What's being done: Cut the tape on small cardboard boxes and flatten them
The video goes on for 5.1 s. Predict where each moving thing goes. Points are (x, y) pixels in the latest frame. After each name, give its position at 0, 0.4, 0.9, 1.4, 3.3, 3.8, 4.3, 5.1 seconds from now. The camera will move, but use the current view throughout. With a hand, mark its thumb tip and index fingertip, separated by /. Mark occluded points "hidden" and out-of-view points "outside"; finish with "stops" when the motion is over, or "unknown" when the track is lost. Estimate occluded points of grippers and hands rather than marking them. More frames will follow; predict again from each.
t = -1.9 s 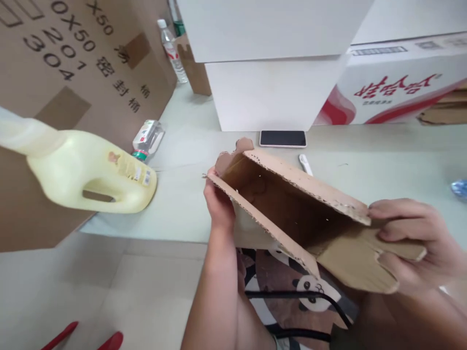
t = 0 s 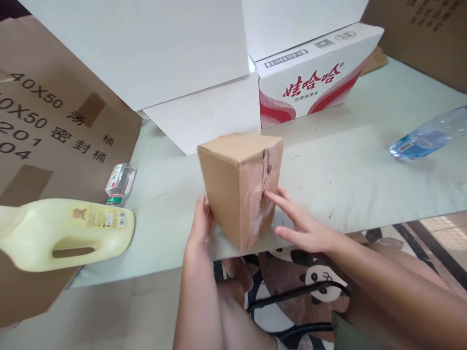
small brown cardboard box: (241, 190) (250, 202) (245, 224) (244, 226) hidden hidden (242, 228) (242, 229)
white utility knife: (264, 170) (264, 170) (264, 170) (271, 182) (323, 270) (323, 267) (326, 267) (359, 237)
left hand: (205, 192)/(220, 200) (234, 205)/(233, 206) (194, 195)/(207, 191) (194, 197)/(207, 193) unknown
right hand: (273, 231)/(261, 194) (285, 208)/(273, 189) (285, 193)/(268, 193) (279, 197)/(283, 199) (273, 237)/(269, 242) (272, 239)/(271, 241) (275, 242)/(274, 244) (298, 231)/(299, 238)

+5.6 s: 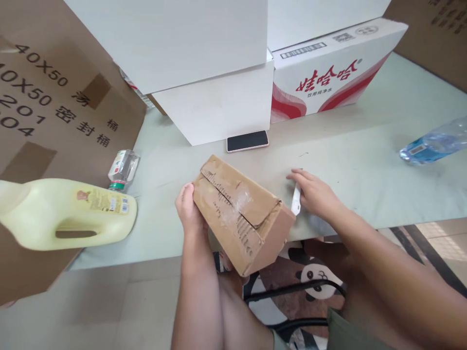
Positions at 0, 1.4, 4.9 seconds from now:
small brown cardboard box: (241, 216) (251, 189) (320, 120)
white utility knife: (296, 198) hidden (290, 185)
left hand: (196, 182)/(198, 194) (201, 183)/(212, 184) (190, 183)/(200, 186)
right hand: (302, 190)/(287, 180) (271, 208)/(265, 201) outside

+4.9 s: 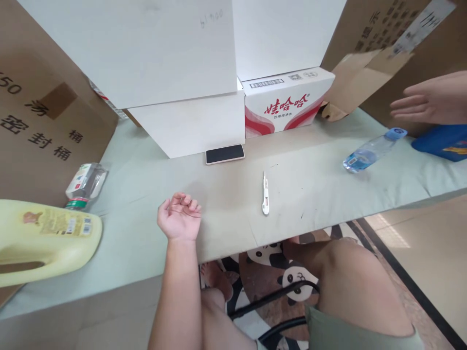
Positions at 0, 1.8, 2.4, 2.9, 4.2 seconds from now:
left hand: (169, 196)/(180, 199) (124, 225)/(138, 209) (101, 253)/(112, 220) unknown
right hand: (423, 75)/(396, 101) (133, 233)/(135, 225) (109, 295)/(112, 254) unknown

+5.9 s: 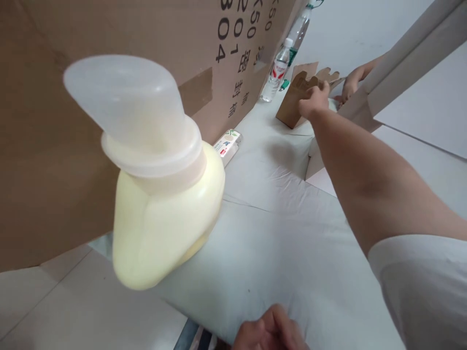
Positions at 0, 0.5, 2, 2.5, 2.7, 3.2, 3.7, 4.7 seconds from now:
small brown cardboard box: (301, 97) (298, 107) outside outside outside outside outside outside
right hand: (303, 103)/(306, 99) (294, 108)/(292, 104) unknown

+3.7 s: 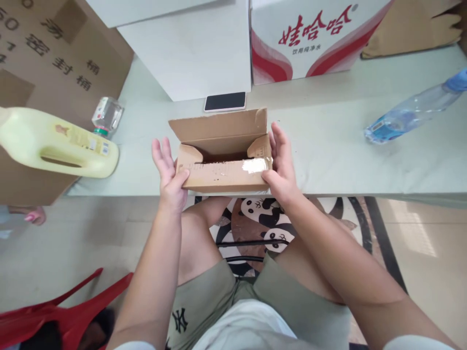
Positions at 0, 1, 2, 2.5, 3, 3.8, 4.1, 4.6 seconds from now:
small brown cardboard box: (223, 154) (186, 143) (232, 156) (249, 156) (265, 155) stops
white utility knife: hidden (273, 146) (261, 143) (279, 104) (314, 113) (292, 127) (290, 127) (285, 131)
left hand: (189, 168)/(160, 138) (149, 174)/(178, 162) (212, 162)/(224, 152) (236, 164)/(245, 153) (260, 163)/(267, 152) stops
right hand: (256, 165)/(269, 125) (244, 180)/(221, 156) (266, 156)/(265, 145) (281, 111)/(262, 96) (309, 93)/(299, 113) (276, 114)/(270, 129) (275, 117)/(269, 132) (272, 124)/(264, 134)

